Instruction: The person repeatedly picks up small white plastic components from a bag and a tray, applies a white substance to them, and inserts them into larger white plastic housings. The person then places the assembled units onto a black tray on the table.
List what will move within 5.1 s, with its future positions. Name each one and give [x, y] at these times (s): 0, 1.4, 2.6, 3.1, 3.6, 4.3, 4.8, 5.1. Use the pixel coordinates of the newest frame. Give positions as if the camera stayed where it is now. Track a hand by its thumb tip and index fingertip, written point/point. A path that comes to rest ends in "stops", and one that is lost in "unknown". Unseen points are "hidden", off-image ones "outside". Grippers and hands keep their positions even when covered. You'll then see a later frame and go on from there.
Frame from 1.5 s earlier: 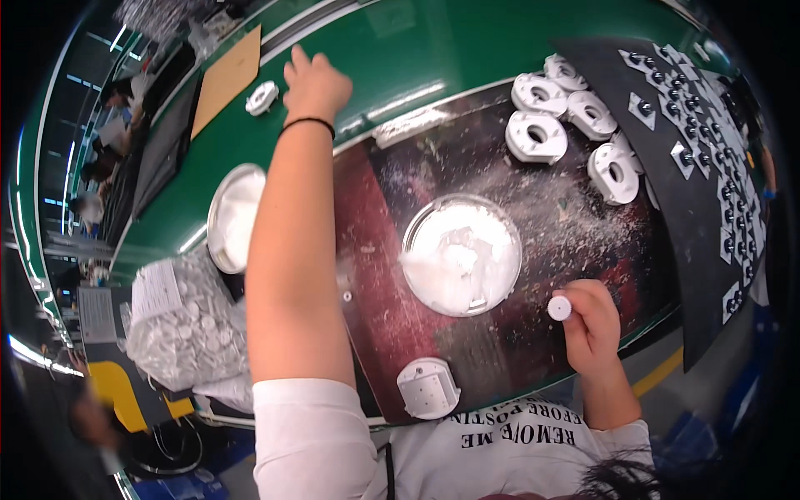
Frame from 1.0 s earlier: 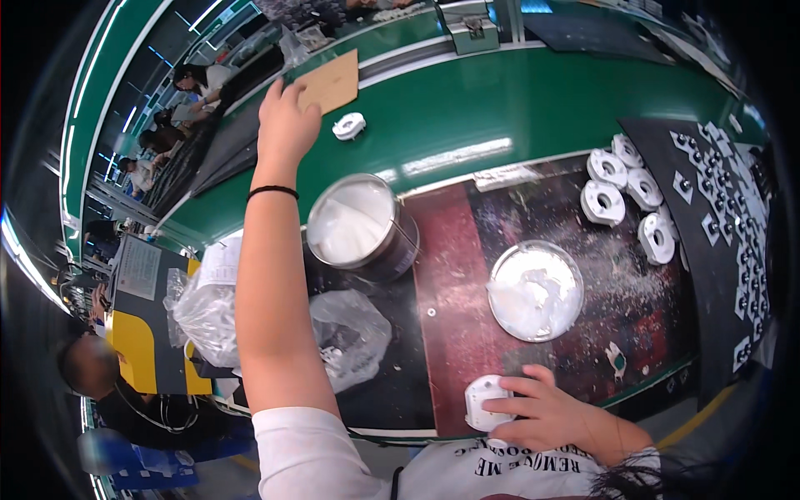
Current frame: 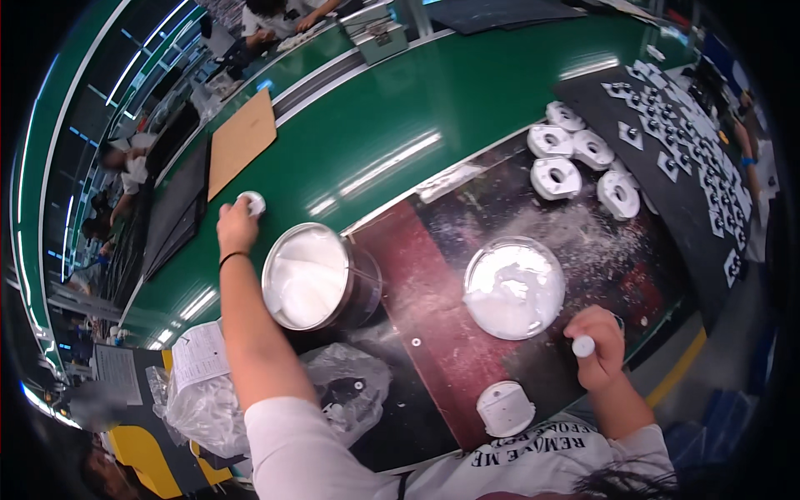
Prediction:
small white plastic pin: [582, 346] [572, 302] [553, 456] [559, 496] [544, 482] [493, 436] [481, 453] [494, 442]
white plastic housing: [251, 204] [423, 386] [426, 380] stops
left hand: [251, 218]/[248, 203] [431, 410]/[433, 390] [475, 448]/[478, 437] [494, 437]/[524, 421] [472, 439]/[480, 414] [522, 425]/[474, 389] stops
right hand: [574, 343]/[572, 335] [565, 286]/[563, 279] [549, 383]/[529, 388] [547, 414]/[525, 420] [529, 417]/[518, 402] [513, 388]/[502, 377] [534, 380]/[517, 366] [596, 355]/[587, 342]

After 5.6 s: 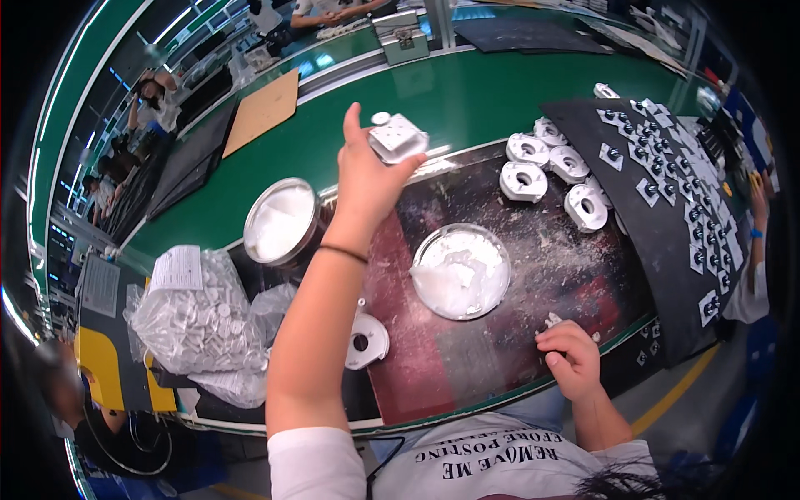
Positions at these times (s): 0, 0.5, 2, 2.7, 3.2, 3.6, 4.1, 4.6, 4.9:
white plastic housing with plate: [398, 140] [381, 141] [370, 191] stops
small white plastic pin: [380, 119] [355, 138] [213, 211] stops
white plastic housing: [364, 341] [364, 341] [411, 377] [401, 368] [397, 366] [396, 366] [398, 366] [398, 367] [409, 371]
square metal plate with lens: [711, 300] [711, 300] [711, 300] [711, 300] [711, 300] [711, 300] [714, 296] [719, 299] [717, 319]
left hand: [420, 164]/[356, 111] [393, 157]/[337, 123] [400, 372]/[402, 343] [377, 367]/[368, 335] [374, 363]/[366, 333] [379, 363]/[371, 335] [379, 362]/[371, 336] [379, 362]/[370, 336] [385, 378]/[369, 352]
right hand: [546, 357]/[541, 348] [544, 362]/[540, 356] [548, 367]/[545, 360] [701, 325]/[710, 318] [713, 310]/[712, 307] [705, 306]/[712, 299] [708, 302]/[714, 296] [707, 305]/[718, 297] [692, 337]/[706, 305]

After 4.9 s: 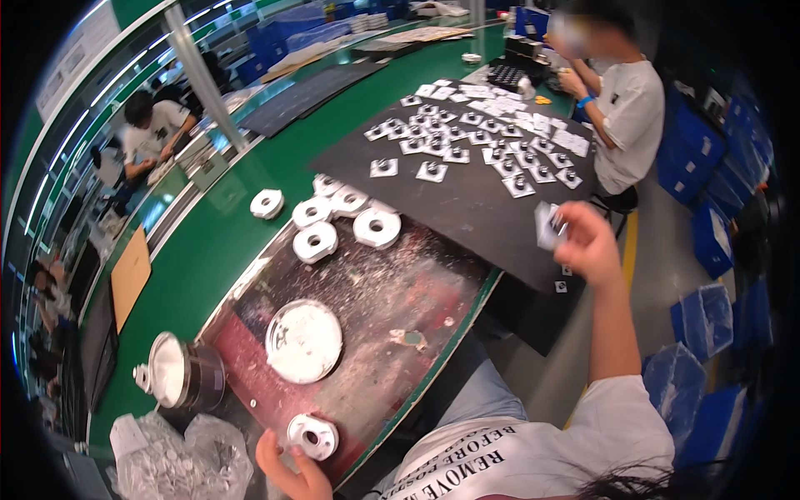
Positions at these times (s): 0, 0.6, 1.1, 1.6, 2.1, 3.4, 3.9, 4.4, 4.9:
white plastic housing: [312, 436] [312, 436] [312, 434] [320, 432] [314, 452] [323, 443] [324, 440] [324, 439] [331, 442]
square metal plate with lens: [550, 226] [317, 445] [301, 439] [292, 436] [315, 429] [311, 448] [317, 444] [319, 442] [328, 445]
white plastic housing: [266, 204] [266, 204] [266, 204] [266, 204] [266, 204] [266, 204] [266, 204] [266, 204] [227, 293]
left hand: [301, 448]/[277, 434] [337, 451]/[326, 455] [353, 451]/[279, 435] [355, 445]/[288, 424] [361, 465]/[284, 431] [357, 461]/[293, 433] [357, 461]/[306, 441] stops
right hand: [554, 253]/[553, 217] [355, 458]/[318, 430] [339, 427]/[298, 421] [334, 427]/[296, 417] [356, 429]/[315, 408] [349, 448]/[325, 447] [193, 315]/[183, 280] [207, 308]/[185, 294] [222, 316]/[213, 303]

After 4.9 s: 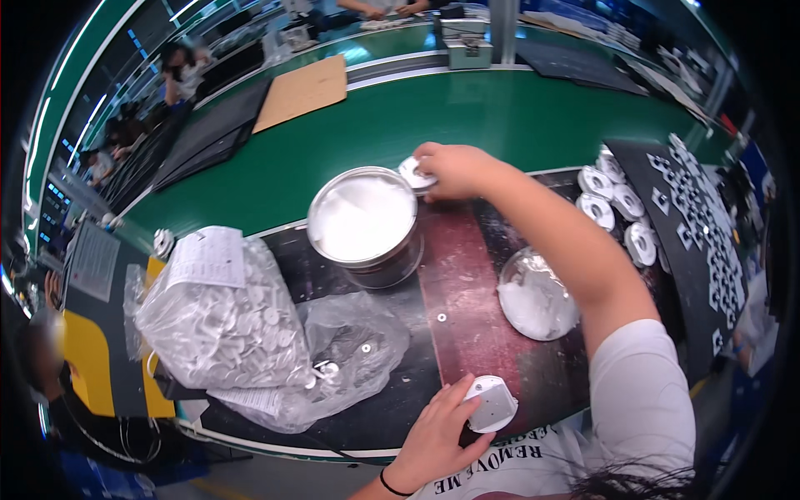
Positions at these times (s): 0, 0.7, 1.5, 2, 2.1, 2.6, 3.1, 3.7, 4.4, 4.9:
white plastic housing: [418, 174] [566, 206] stops
small white plastic pin: hidden hidden hidden hidden hidden hidden hidden [353, 351] [557, 386] [584, 294]
left hand: [491, 435]/[478, 395] [488, 434]/[471, 389] [487, 434]/[474, 384] [490, 433]/[474, 385] [489, 432]/[472, 384] [490, 432]/[475, 385] [355, 355]/[345, 332] [360, 361]/[354, 354] [499, 425]/[520, 415] [457, 420]/[462, 408]
right hand: [431, 196]/[424, 176] [533, 403]/[525, 367] [513, 424]/[501, 403] [510, 423]/[500, 403] [511, 422]/[502, 403] [514, 422]/[506, 402] [569, 403]/[574, 380] [559, 400]/[559, 386] [560, 382]/[553, 373] [586, 299]/[585, 289]

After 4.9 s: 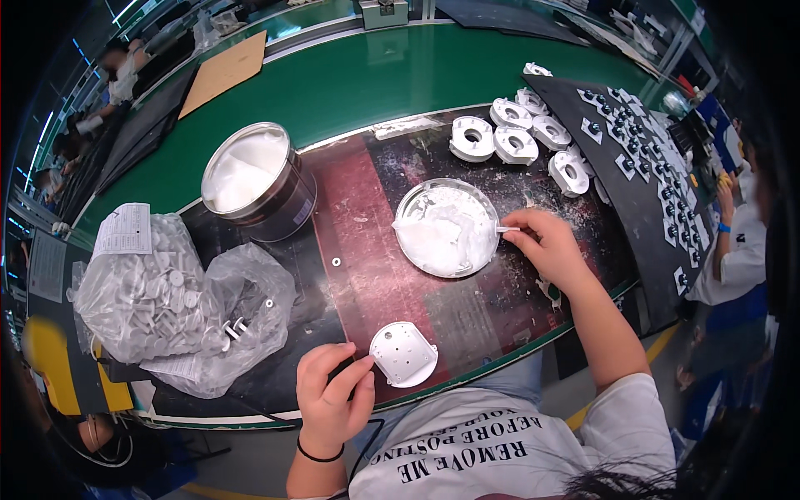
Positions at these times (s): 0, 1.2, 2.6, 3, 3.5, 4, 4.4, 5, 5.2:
white plastic housing: [404, 354] [404, 354] [409, 354] [412, 345] [388, 144] [278, 124] stops
square metal plate with lens: [404, 356] [404, 356] [401, 361] [403, 353] [390, 134] [368, 109] [348, 88] stops
small white plastic pin: [505, 230] [505, 233] [401, 327] [397, 328] [373, 109] [300, 111] [256, 117] stops
white plastic housing: [538, 70] [538, 70] [538, 70] [538, 70] [538, 70] [538, 70] [413, 71] [608, 244] [443, 360]
left hand: [368, 376]/[367, 361] [369, 375]/[364, 359] [422, 382]/[361, 324] [422, 379]/[364, 319] [405, 167]/[342, 96] [381, 105]/[335, 63] [394, 99]/[396, 85] [348, 262]/[353, 234] [339, 337]/[338, 306]
right hand: [508, 235]/[506, 225] [513, 239]/[513, 229] [405, 339]/[397, 323] [470, 338]/[455, 309] [532, 320]/[527, 305] [537, 327]/[533, 317] [534, 326]/[531, 319] [555, 338]/[554, 327] [625, 236]/[624, 216]

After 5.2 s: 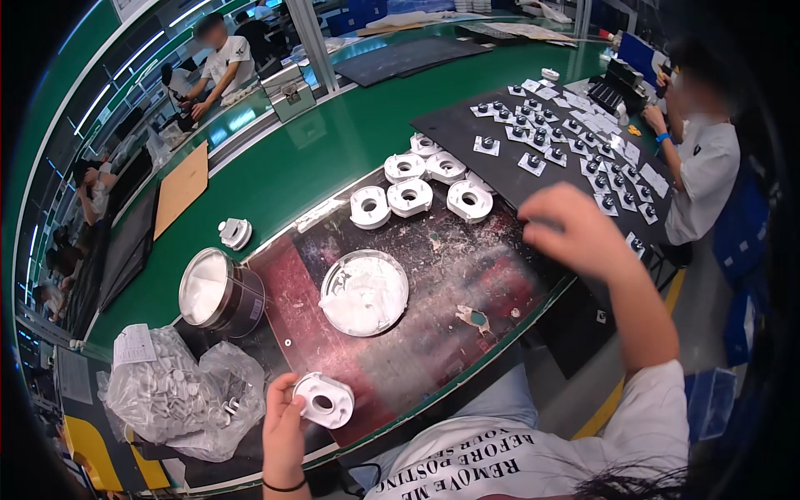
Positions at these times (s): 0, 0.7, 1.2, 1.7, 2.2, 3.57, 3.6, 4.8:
white plastic housing: [324, 400] [317, 392] [317, 392] [317, 392] [317, 392] [325, 394] [325, 394] [338, 391]
square metal plate with lens: [532, 162] [552, 148] [393, 382] [374, 399] [376, 404] [364, 390] [364, 390] [369, 385]
left hand: [301, 396]/[298, 372] [346, 422]/[317, 394] [367, 420]/[350, 392] [359, 414]/[351, 405] [359, 410]/[353, 408] [396, 402]/[330, 365] stops
right hand: [536, 240]/[532, 220] [548, 167]/[551, 137] [407, 375]/[380, 364] [392, 417]/[368, 383] [386, 412]/[358, 382] [383, 411]/[366, 401] [383, 410]/[366, 400] [398, 400]/[382, 385]

